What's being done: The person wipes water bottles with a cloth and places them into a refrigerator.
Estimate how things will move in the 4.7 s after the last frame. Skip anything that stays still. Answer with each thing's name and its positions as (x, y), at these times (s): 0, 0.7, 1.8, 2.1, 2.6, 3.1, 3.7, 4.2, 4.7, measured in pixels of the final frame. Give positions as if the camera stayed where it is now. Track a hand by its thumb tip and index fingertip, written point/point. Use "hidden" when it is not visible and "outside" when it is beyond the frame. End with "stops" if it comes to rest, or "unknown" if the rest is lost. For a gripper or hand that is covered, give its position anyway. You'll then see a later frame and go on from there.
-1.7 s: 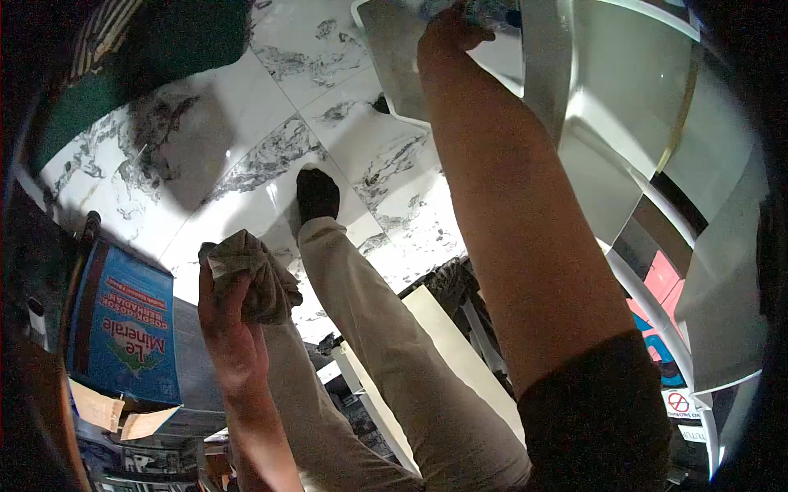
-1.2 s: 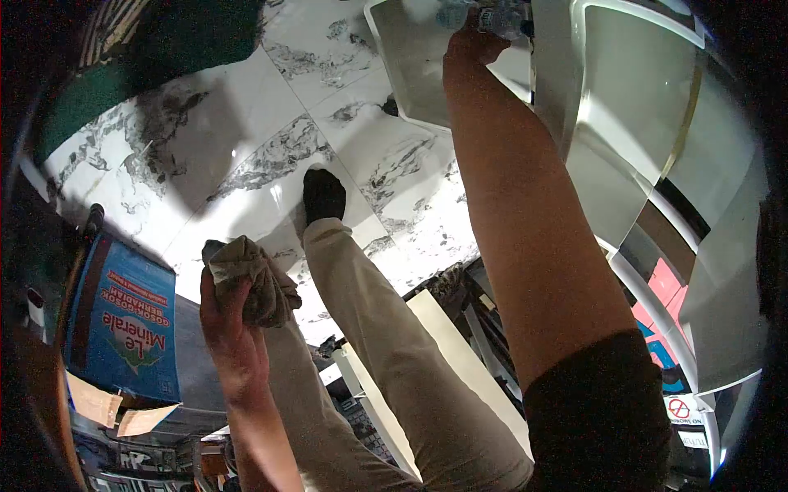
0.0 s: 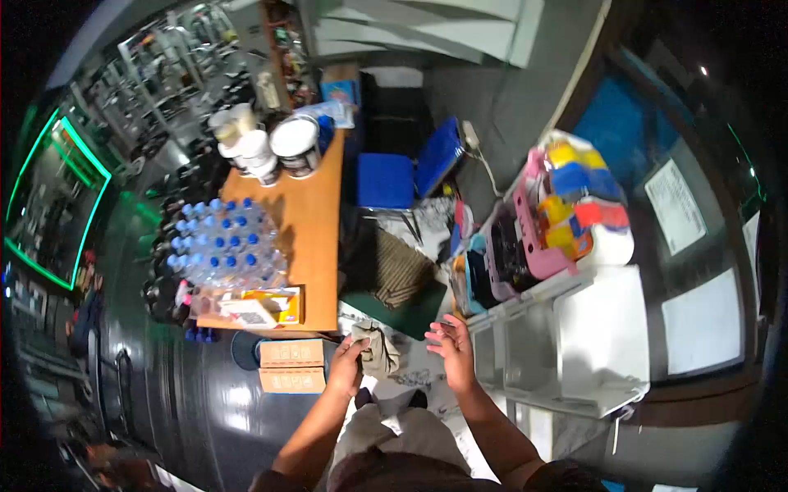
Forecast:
olive-beige cloth: (376, 351) (301, 352) (262, 329) (261, 323) (259, 312) (219, 290) (170, 244) (167, 232) (170, 238)
clear water bottle with blue cap: (262, 245) (262, 245) (262, 245) (263, 247) (267, 223) (226, 205) (217, 242) (221, 228) (224, 249)
left hand: (364, 340)/(366, 330) (280, 342)/(287, 333) (243, 341)/(247, 331) unknown
right hand: (441, 329)/(444, 314) (371, 284)/(370, 271) (271, 259)/(261, 240) (272, 260)/(259, 244) (271, 231)/(264, 215) (234, 206)/(227, 227) (216, 245)/(205, 270) (210, 225)/(214, 270) (214, 255)/(204, 272)

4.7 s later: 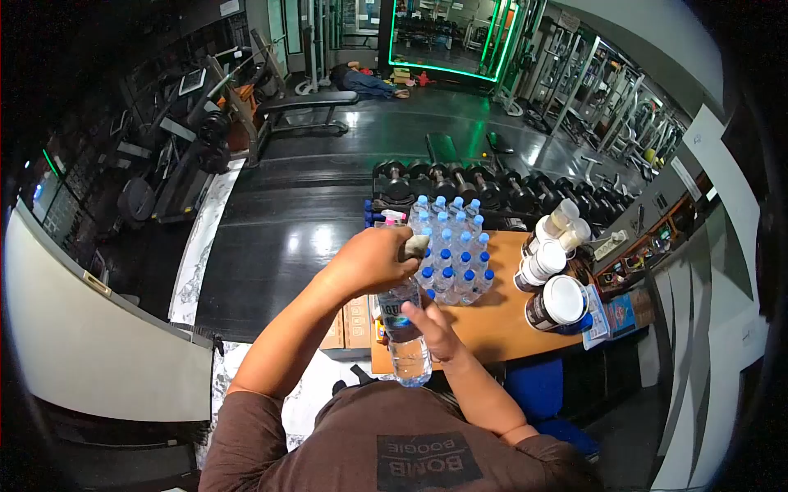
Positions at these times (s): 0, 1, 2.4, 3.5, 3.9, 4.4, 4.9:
olive-beige cloth: (415, 247) (434, 301) (420, 283) (432, 334) (447, 339) (444, 326) (412, 308)
clear water bottle with blue cap: (404, 326) (425, 296) (414, 304) (448, 273) (445, 271) (442, 279) (448, 289)
left hand: (412, 258)/(401, 244) (424, 312)/(458, 290) (425, 304)/(427, 259) (434, 336)/(448, 323) (435, 334)/(462, 323) (443, 331)/(457, 311) (423, 310)/(426, 293)
right hand: (405, 303)/(393, 283) (433, 282)/(417, 262) (443, 266)/(411, 263) (477, 252)/(441, 255) (475, 251)/(438, 252) (474, 254)/(441, 254) (456, 265)/(432, 264)

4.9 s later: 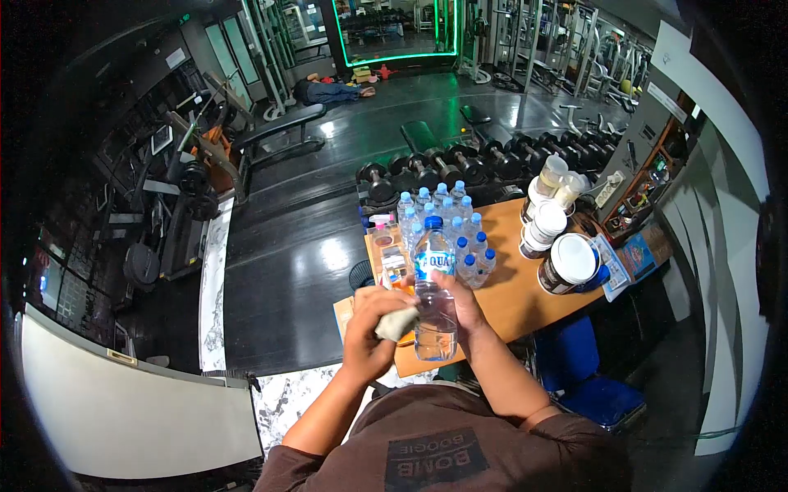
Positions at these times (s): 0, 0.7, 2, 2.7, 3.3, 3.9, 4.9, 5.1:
olive-beige cloth: (396, 323) (402, 261) (419, 298) (419, 304) (426, 306) (421, 301) (360, 253) (376, 232)
clear water bottle with blue cap: (435, 292) (420, 323) (423, 311) (424, 286) (427, 282) (430, 278) (412, 300) (409, 312)
left hand: (408, 323)/(407, 305) (394, 273)/(405, 244) (412, 302)/(420, 278) (417, 309)/(422, 284) (422, 311)/(425, 286) (413, 308)/(423, 284) (357, 269)/(360, 237) (378, 245)/(378, 213)
right hand: (438, 264)/(416, 267) (428, 280)/(397, 294) (437, 275)/(414, 270) (446, 265)/(417, 266) (443, 260)/(419, 264) (437, 264)/(426, 257) (429, 275)/(406, 270) (420, 285)/(399, 282)

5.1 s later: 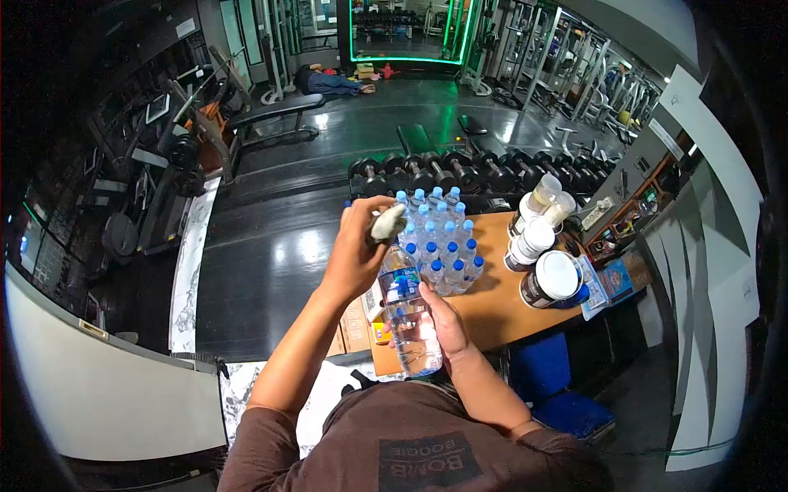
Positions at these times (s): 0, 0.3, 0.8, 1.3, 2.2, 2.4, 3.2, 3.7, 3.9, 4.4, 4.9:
olive-beige cloth: (387, 224) (422, 270) (405, 249) (402, 247) (430, 305) (423, 296) (406, 267) (417, 304) (404, 286) (412, 290) (432, 330)
clear water bottle with blue cap: (408, 307) (415, 309) (410, 311) (410, 306) (420, 281) (417, 286) (411, 296) (418, 282) (414, 296) (415, 290) (428, 273)
left hand: (385, 237)/(392, 205) (401, 273)/(427, 254) (386, 257)/(408, 233) (389, 258)/(403, 233) (411, 305)/(430, 285) (404, 297)/(424, 273) (392, 276)/(404, 249) (410, 310)/(423, 284) (404, 294)/(409, 266) (409, 290)/(418, 270) (417, 325)/(439, 311)
right hand: (423, 282)/(399, 277) (431, 280)/(411, 270) (423, 285)/(400, 278) (430, 278)/(410, 271) (436, 288)/(428, 267) (438, 273)/(423, 262) (431, 272)/(414, 262) (435, 265)/(421, 253) (432, 266)/(418, 257) (435, 263)/(423, 252) (446, 259)/(431, 253)

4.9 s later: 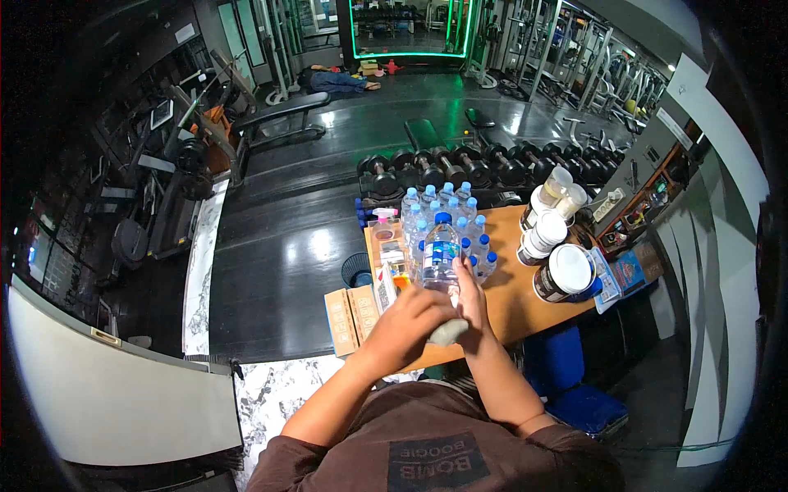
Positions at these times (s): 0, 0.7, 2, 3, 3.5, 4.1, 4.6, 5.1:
olive-beige cloth: (448, 331) (438, 336) (418, 303) (387, 296) (402, 229) (403, 244) (421, 265) (401, 242)
clear water bottle with blue cap: (442, 272) (448, 269) (432, 284) (438, 282) (420, 302) (422, 300) (427, 296) (421, 303)
left hand: (433, 326)/(455, 311) (426, 340)/(450, 320) (419, 313)/(424, 289) (378, 309)/(390, 280) (398, 243)/(405, 215) (403, 254)/(406, 230) (410, 277)/(423, 248) (398, 254)/(400, 228)
right hand: (460, 257)/(445, 251) (465, 251)/(451, 249) (452, 265)/(439, 256) (453, 264)/(429, 271) (433, 282)/(421, 253) (432, 281)/(424, 252) (441, 281)/(430, 252) (432, 285)/(423, 255)

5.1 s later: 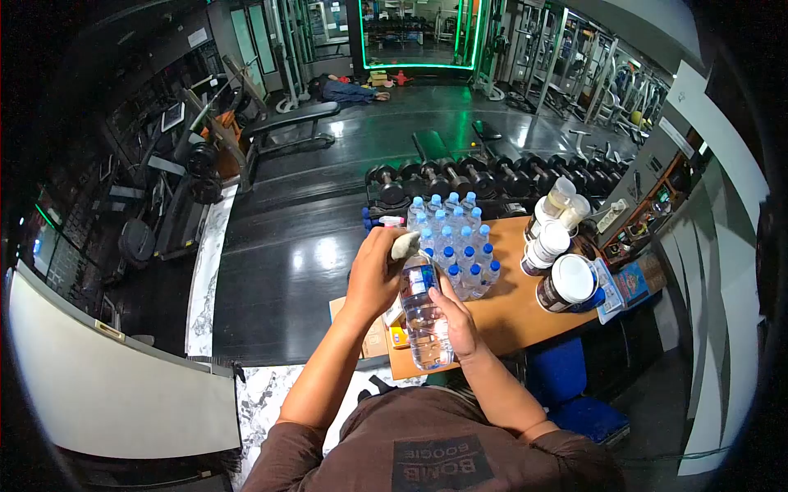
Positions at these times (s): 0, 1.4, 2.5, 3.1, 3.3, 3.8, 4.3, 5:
olive-beige cloth: (405, 245) (407, 256) (445, 327) (441, 302) (449, 337) (419, 282) (432, 302) (423, 314)
clear water bottle with blue cap: (424, 304) (424, 299) (442, 282) (437, 283) (443, 277) (432, 294) (438, 282) (441, 284)
left hand: (402, 257)/(405, 231) (407, 269)/(410, 242) (426, 322)/(447, 303) (424, 306)/(441, 284) (429, 331)/(453, 313) (416, 293)/(423, 265) (427, 312)/(439, 292) (417, 321)/(433, 299)
right hand: (434, 286)/(426, 258) (440, 279)/(428, 254) (457, 267)/(449, 245) (453, 269)/(452, 248) (459, 262)/(453, 243) (445, 274)/(443, 255) (452, 267)/(454, 249) (455, 265)/(451, 246)

